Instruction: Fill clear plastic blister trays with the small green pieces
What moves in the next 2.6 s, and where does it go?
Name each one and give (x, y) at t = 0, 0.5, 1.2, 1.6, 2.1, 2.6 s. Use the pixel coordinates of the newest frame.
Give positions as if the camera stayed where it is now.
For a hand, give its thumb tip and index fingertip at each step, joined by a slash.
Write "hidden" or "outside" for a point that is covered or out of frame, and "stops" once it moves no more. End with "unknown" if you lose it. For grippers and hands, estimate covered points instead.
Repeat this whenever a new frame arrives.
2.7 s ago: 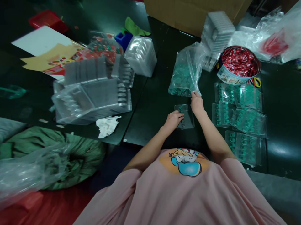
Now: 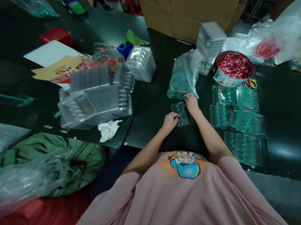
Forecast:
small green piece: (185, 98) (181, 108) (182, 115) (184, 127) (183, 121) (182, 119)
left hand: (176, 117)/(181, 117) (180, 111)/(182, 107) (182, 118)/(179, 113) (183, 131)/(181, 126) (180, 122)/(182, 120) (179, 121)/(183, 120)
right hand: (187, 100)/(184, 96) (181, 107)/(181, 108) (182, 116)/(183, 115) (184, 128)/(185, 128) (185, 121)/(184, 121) (186, 119)/(183, 119)

